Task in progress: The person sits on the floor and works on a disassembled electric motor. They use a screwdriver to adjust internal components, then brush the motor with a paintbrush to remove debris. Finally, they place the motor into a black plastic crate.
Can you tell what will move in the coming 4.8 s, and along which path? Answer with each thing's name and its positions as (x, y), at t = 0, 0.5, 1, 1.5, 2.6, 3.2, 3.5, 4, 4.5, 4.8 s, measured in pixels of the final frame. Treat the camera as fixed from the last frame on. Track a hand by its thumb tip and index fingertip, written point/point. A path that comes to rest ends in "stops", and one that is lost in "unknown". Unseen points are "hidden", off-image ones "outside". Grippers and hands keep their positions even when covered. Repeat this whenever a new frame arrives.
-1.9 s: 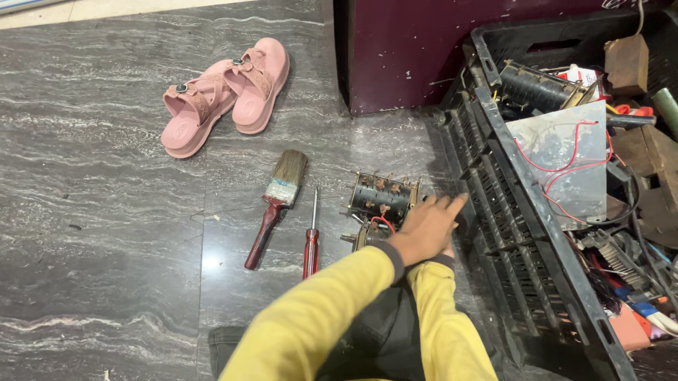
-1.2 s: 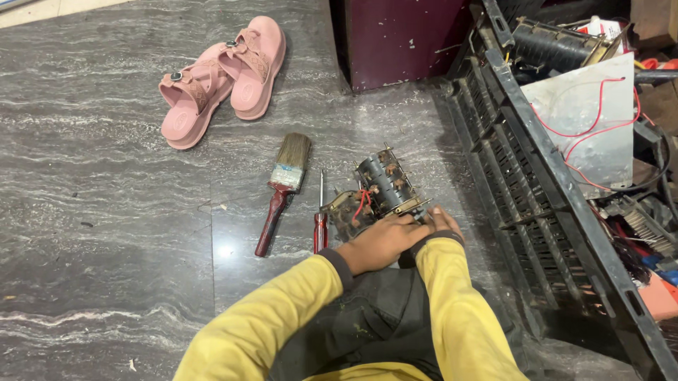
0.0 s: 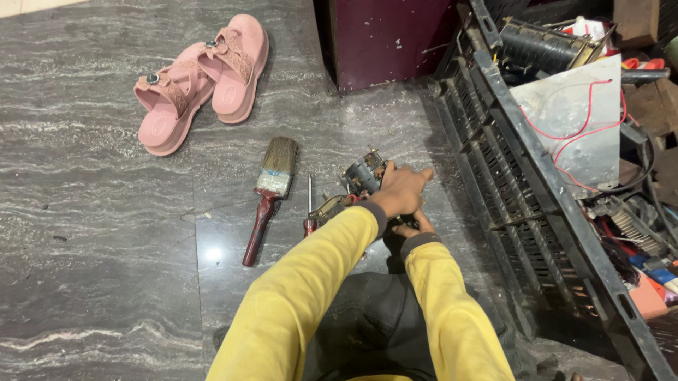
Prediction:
left hand: (420, 206)/(429, 180) (419, 204)/(425, 175) (418, 203)/(425, 177) (418, 204)/(433, 170) (405, 188)/(428, 158) (355, 240)/(383, 204) (345, 236)/(375, 207) (373, 230)/(382, 197) stops
right hand: (388, 223)/(405, 194) (388, 223)/(401, 194) (387, 222)/(397, 192) (387, 221)/(401, 192) (394, 216)/(415, 194) (418, 213)/(389, 231) (414, 204)/(392, 211) (420, 199)/(400, 208) (425, 200)/(405, 208) (421, 203)/(405, 212)

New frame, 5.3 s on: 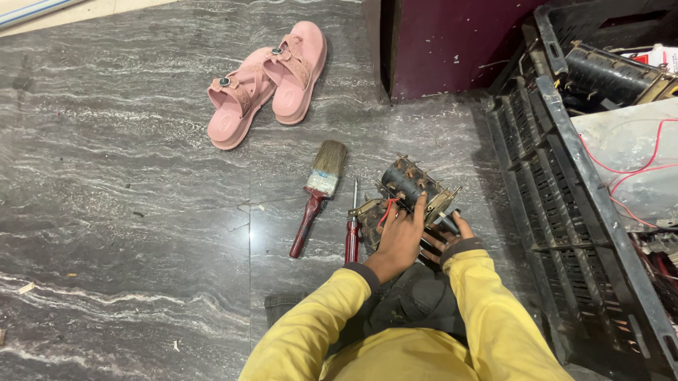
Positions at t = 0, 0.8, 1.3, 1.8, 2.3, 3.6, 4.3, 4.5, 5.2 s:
black motor assembly with red wires: (406, 194) (405, 194) (404, 195) (404, 194) (392, 192) (392, 186) stops
left hand: (410, 237)/(419, 192) (411, 238)/(422, 192) (408, 240)/(420, 192) (409, 239)/(418, 190) (399, 235)/(414, 189) (392, 241)/(412, 196) stops
right hand: (457, 212)/(439, 220) (459, 211)/(446, 216) (457, 214)/(445, 217) (454, 214)/(446, 215) (435, 210)/(430, 208) (434, 205)/(426, 204) stops

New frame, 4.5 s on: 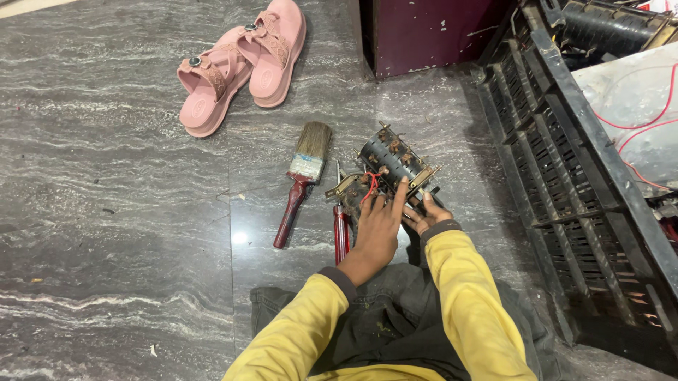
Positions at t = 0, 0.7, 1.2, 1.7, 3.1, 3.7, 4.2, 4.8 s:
black motor assembly with red wires: (385, 171) (383, 171) (384, 170) (386, 170) (401, 165) (404, 169) (401, 172) (417, 165)
red-handled screwdriver: (340, 215) (340, 215) (340, 215) (340, 215) (340, 215) (341, 207) (312, 202) (393, 177)
left hand: (387, 231)/(400, 180) (386, 230)/(402, 182) (388, 228)/(404, 180) (388, 229)/(405, 182) (406, 216)/(390, 175) (345, 231)/(323, 204) (307, 196)/(280, 179) (413, 181)/(391, 138)
right hand: (427, 191)/(415, 189) (425, 191)/(414, 191) (425, 191)/(416, 189) (426, 190)/(415, 189) (455, 183)/(466, 170) (404, 206)/(422, 178) (414, 203)/(422, 192) (417, 202)/(422, 190)

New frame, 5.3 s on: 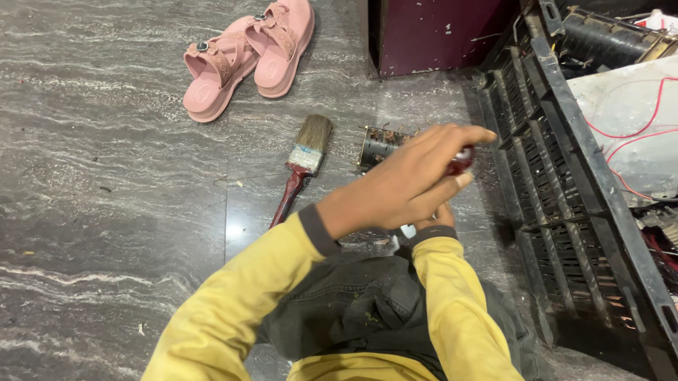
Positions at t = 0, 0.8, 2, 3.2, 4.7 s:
black motor assembly with red wires: (387, 151) (394, 171) (394, 170) (391, 166) (394, 171)
red-handled screwdriver: (458, 162) (522, 177) (512, 179) (491, 169) (295, 227)
left hand: (464, 176)/(483, 140) (555, 196)/(552, 166) (553, 188)/(527, 163) (534, 161)/(496, 183) (345, 189)/(342, 171)
right hand: (408, 199)/(414, 183) (399, 182)/(404, 165) (401, 177)/(405, 158) (408, 182)/(411, 163) (408, 203)/(420, 187)

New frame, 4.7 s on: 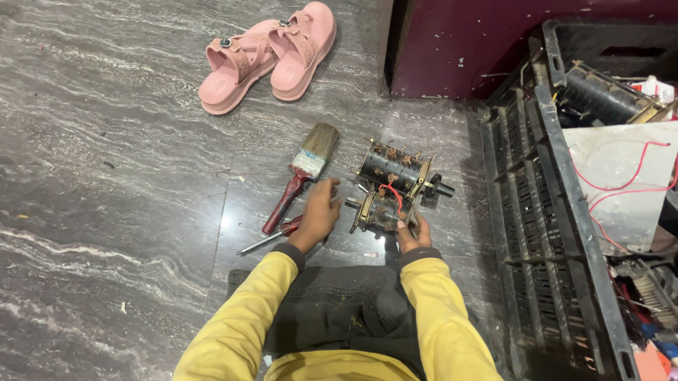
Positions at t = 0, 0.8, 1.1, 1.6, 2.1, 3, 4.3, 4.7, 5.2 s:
black motor assembly with red wires: (392, 186) (399, 190) (399, 191) (402, 193) (408, 194) (405, 189) stops
paintbrush with dark red handle: (303, 175) (303, 175) (303, 175) (303, 175) (303, 175) (303, 175) (300, 172) (293, 170) (332, 200)
small yellow screwdriver: hidden hidden hidden hidden (368, 226) (334, 231) stops
left hand: (342, 198)/(341, 180) (365, 216)/(358, 207) (371, 218)/(368, 207) (378, 218)/(375, 216) (332, 229)/(334, 226) (380, 194)/(365, 156) (321, 192)/(303, 170) (295, 193)/(277, 162) (325, 209)/(323, 177)
right hand: (401, 220)/(415, 206) (427, 214)/(420, 218) (416, 209)/(410, 220) (412, 213)/(419, 219) (421, 226)/(427, 216) (428, 228)/(412, 227) (403, 218)/(417, 223) (399, 216)/(412, 217) (388, 213)/(407, 209)

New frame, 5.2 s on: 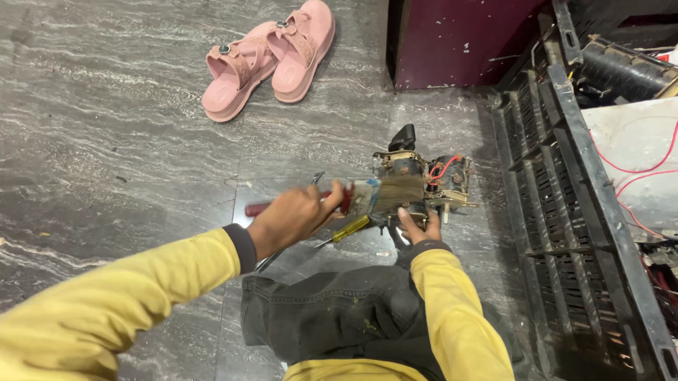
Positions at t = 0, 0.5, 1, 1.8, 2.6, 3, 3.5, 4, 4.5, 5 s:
paintbrush with dark red handle: (341, 200) (331, 166) (312, 163) (291, 165) (299, 187) (312, 203) (311, 178) (315, 162) (318, 206) (316, 181)
left hand: (335, 209)/(331, 177) (311, 193)/(322, 159) (303, 182)/(306, 149) (286, 170)/(281, 150) (280, 181)/(286, 170) (294, 198)/(295, 187) (288, 179)/(299, 164) (291, 155)/(300, 143) (294, 208)/(296, 192) (296, 191)/(332, 163)
right hand: (401, 209)/(420, 204) (400, 210)/(414, 198) (398, 208)/(413, 196) (397, 208)/(414, 195) (400, 210)/(417, 198) (401, 211)/(421, 200) (400, 211)/(419, 199) (399, 208)/(418, 194) (407, 213)/(408, 202) (407, 214)/(407, 206)

